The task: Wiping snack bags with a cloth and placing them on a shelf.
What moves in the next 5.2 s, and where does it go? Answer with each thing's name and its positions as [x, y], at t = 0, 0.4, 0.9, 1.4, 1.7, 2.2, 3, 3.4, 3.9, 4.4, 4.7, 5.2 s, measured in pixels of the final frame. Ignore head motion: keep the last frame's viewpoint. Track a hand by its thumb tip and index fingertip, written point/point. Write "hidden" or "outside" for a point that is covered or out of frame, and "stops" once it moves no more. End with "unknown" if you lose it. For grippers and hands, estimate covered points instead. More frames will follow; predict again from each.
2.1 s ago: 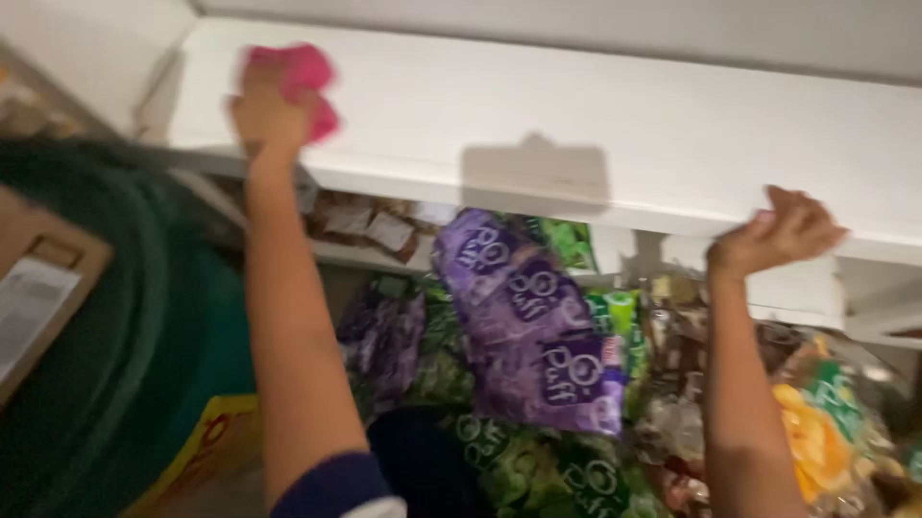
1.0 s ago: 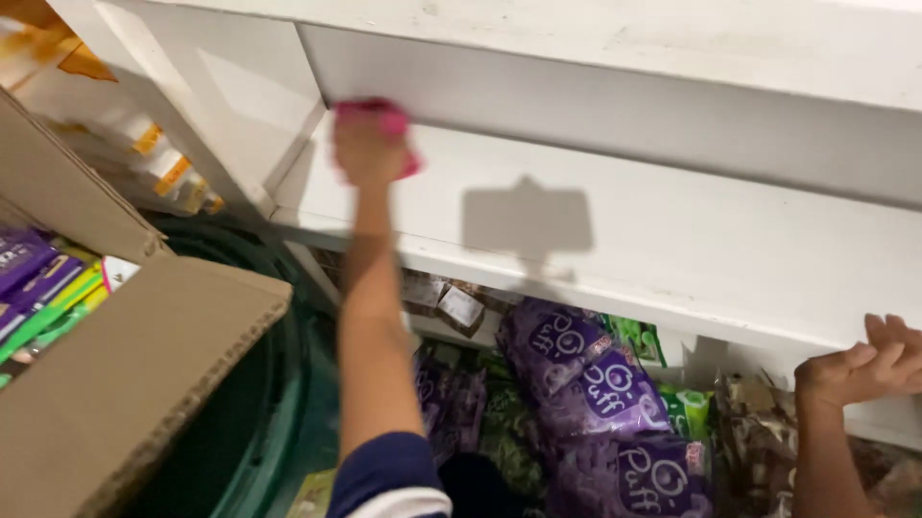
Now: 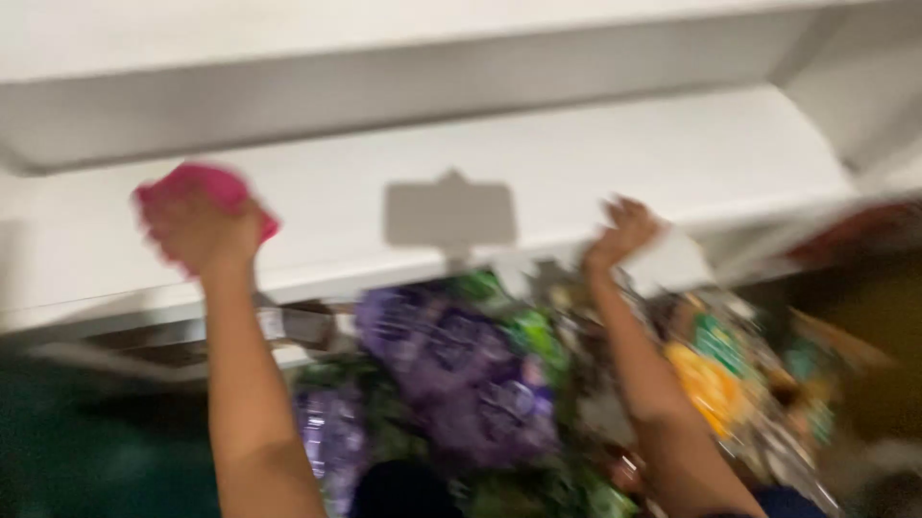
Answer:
pink cloth: [206, 210] [643, 180] [724, 136] [602, 192] [332, 267] [707, 226] [648, 221] [619, 219] [537, 241] [354, 301] [475, 387] [535, 457]
left hand: [244, 200]/[174, 185] [675, 196]/[658, 139] [760, 140]/[739, 105] [630, 207]/[612, 182] [369, 258]/[318, 244] [747, 228]/[738, 208] unknown
right hand: [604, 209]/[610, 186] [730, 215]/[745, 189] [824, 200]/[827, 182] [781, 209]/[814, 185] [800, 204]/[818, 177] [847, 157]/outside [860, 139]/outside [840, 143]/outside [830, 142]/outside [785, 202]/[858, 177] [603, 363]/[598, 330] [555, 448]/[544, 417]

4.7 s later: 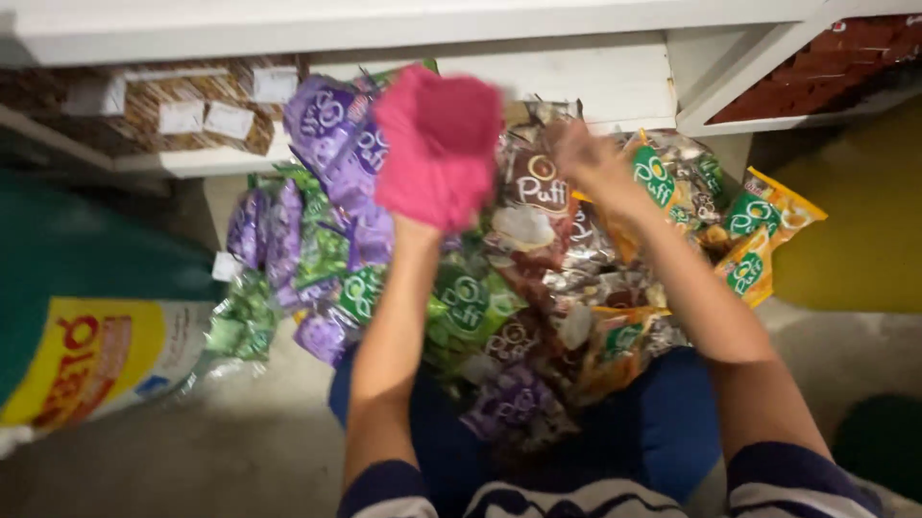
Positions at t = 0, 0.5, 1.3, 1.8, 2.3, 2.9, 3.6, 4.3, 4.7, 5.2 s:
pink cloth: [436, 147] [482, 212] [531, 226] [533, 166] [658, 213] [661, 209] [733, 264] [748, 286] [733, 268] [700, 243]
orange O-Puff snack bag: [645, 187] [645, 187] [645, 187] [640, 206] [683, 198] [683, 226] [693, 194] [744, 201] [758, 195] [761, 209]
left hand: [364, 143]/[393, 111] [436, 219]/[450, 190] [519, 223]/[486, 208] [522, 163]/[526, 138] [661, 234]/[626, 177] [680, 245]/[647, 179] [736, 308]/[734, 235] [761, 325]/[763, 264] [754, 309]/[741, 248] [714, 286]/[694, 222]
right hand: [561, 152]/[565, 129] [498, 194]/[495, 181] [555, 243]/[536, 211] [649, 213]/[644, 215] [692, 232]/[716, 184] [711, 236]/[711, 198] [723, 228]/[691, 208] [821, 215]/[716, 202] [839, 217]/[760, 184] [861, 223]/[786, 171]

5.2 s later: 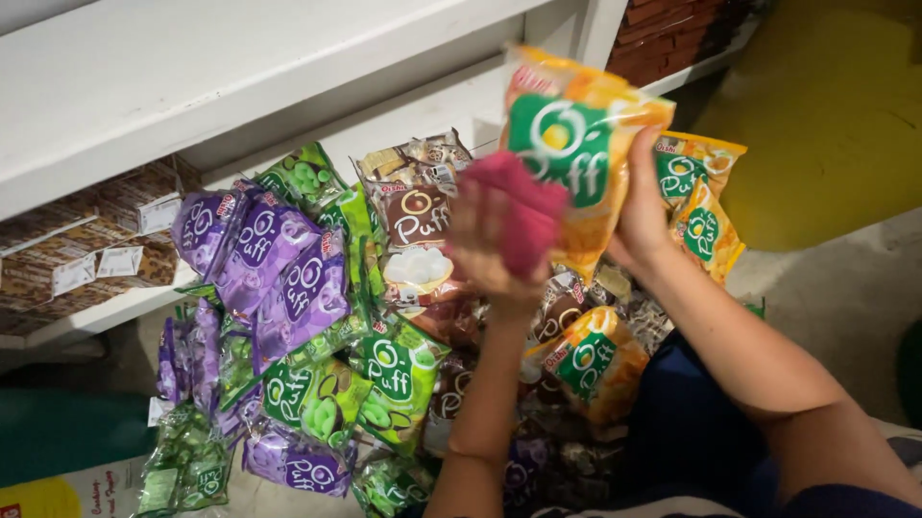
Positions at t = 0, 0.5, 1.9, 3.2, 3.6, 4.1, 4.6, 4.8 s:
pink cloth: [513, 210] [479, 197] [590, 241] [352, 249] [555, 230] [419, 214] [400, 207] [513, 221]
orange O-Puff snack bag: [573, 155] [536, 202] [565, 137] [458, 159] [494, 111] [501, 188] [508, 191] [455, 148]
left hand: [546, 247]/[499, 192] [512, 226]/[471, 176] [631, 279]/[607, 218] [400, 235]/[354, 210] [566, 244]/[548, 209] [453, 216]/[403, 190] [421, 213]/[389, 188] [553, 241]/[520, 200]
right hand: [655, 131]/[583, 112] [582, 178]/[552, 166] [643, 113]/[553, 132] [541, 111]/[550, 98] [549, 74]/[495, 76] [509, 146]/[469, 167] [507, 134]/[458, 162] [504, 127]/[464, 162]

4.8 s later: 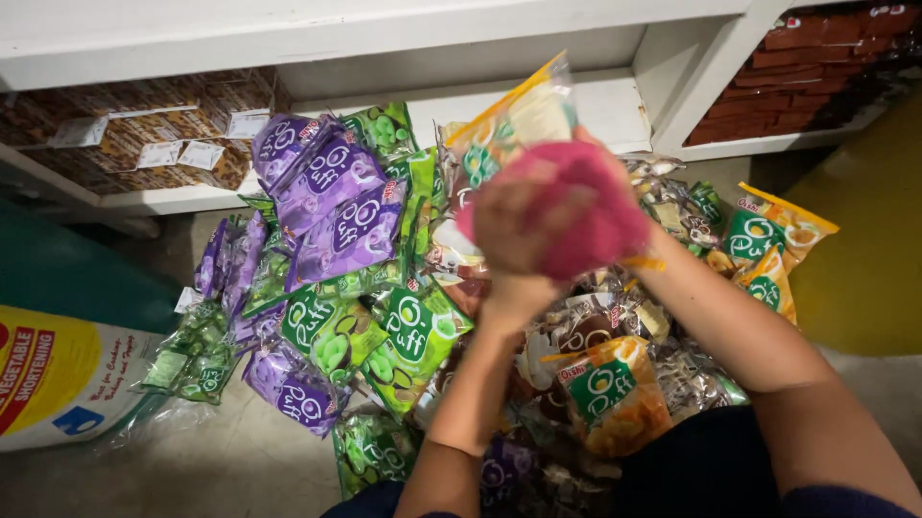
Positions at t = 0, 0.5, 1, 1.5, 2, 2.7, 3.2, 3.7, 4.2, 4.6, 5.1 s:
pink cloth: [565, 210] [542, 198] [540, 197] [604, 249] [559, 233] [575, 229] [513, 198] [506, 180] [618, 251] [454, 171] [573, 218]
orange O-Puff snack bag: [530, 137] [597, 131] [585, 135] [533, 130] [517, 147] [519, 140] [563, 176] [572, 180] [533, 143] [553, 178] [524, 134]
left hand: [597, 242]/[578, 190] [567, 230]/[544, 179] [566, 231]/[554, 186] [620, 254]/[648, 237] [583, 254]/[563, 205] [602, 259]/[598, 214] [537, 213]/[486, 175] [537, 200]/[515, 160] [643, 282]/[648, 229] [482, 183]/[447, 146] [614, 274]/[586, 200]
right hand: [581, 134]/[533, 157] [652, 80]/[596, 86] [633, 91]/[570, 91] [599, 106]/[540, 114] [575, 144]/[531, 162] [583, 147]/[541, 171] [578, 126]/[527, 143] [574, 121]/[520, 137] [583, 115]/[528, 136] [560, 133]/[514, 155] [567, 128]/[522, 157]

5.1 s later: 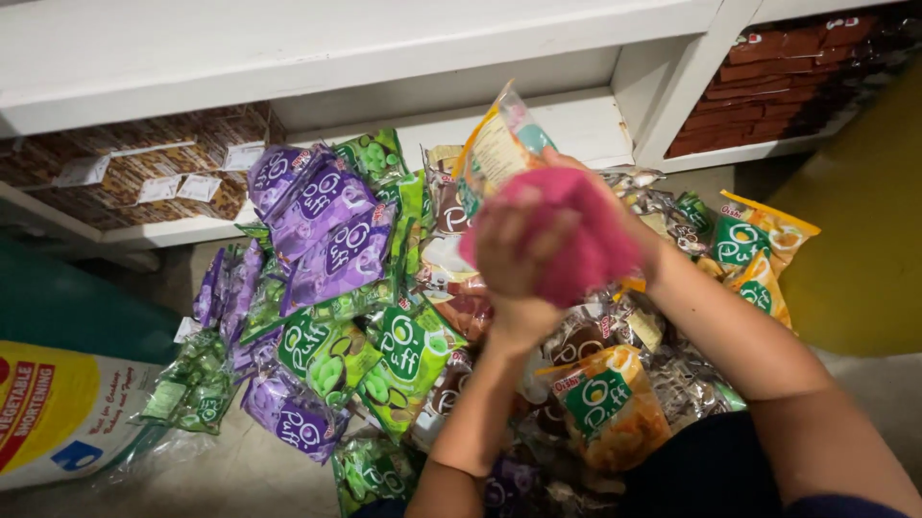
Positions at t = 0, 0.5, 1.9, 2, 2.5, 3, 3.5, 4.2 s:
pink cloth: [562, 233] [576, 234] [518, 231] [475, 212] [434, 220] [423, 237] stops
orange O-Puff snack bag: [511, 155] [530, 149] [499, 167] [521, 186] [553, 154] [570, 144] outside hidden
left hand: [603, 286]/[570, 216] [589, 249]/[556, 209] [551, 242]/[530, 210] [499, 224]/[472, 187] [450, 209]/[433, 174] [547, 150]/[529, 130] outside unknown
right hand: [552, 148]/[510, 177] [560, 136]/[520, 149] [524, 190]/[506, 137] [523, 201]/[505, 146] [607, 98]/[564, 102] [635, 60]/[631, 34] [644, 44]/outside [628, 94]/[642, 47]

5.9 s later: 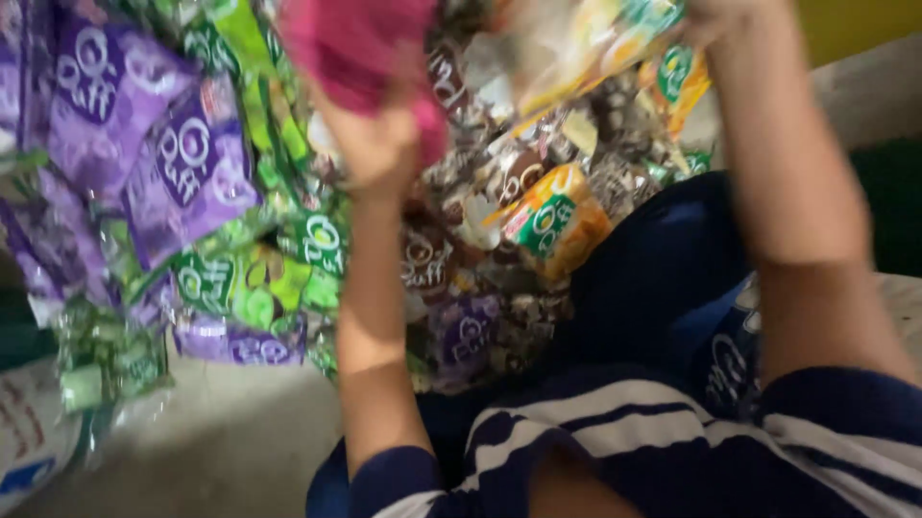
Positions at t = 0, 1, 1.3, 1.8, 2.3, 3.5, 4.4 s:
pink cloth: [367, 58] [554, 90] outside [525, 49] [630, 105] [659, 116] outside
orange O-Puff snack bag: [594, 46] outside outside outside outside outside outside
left hand: [405, 67]/[343, 27] [587, 103]/[580, 68] [488, 28]/outside [573, 85]/[576, 37] [628, 94]/[658, 55] [667, 157]/[667, 113] [527, 11]/outside
right hand: [586, 33]/outside [560, 108]/[555, 37] [568, 75]/[553, 2] [549, 91]/[533, 46] outside outside outside

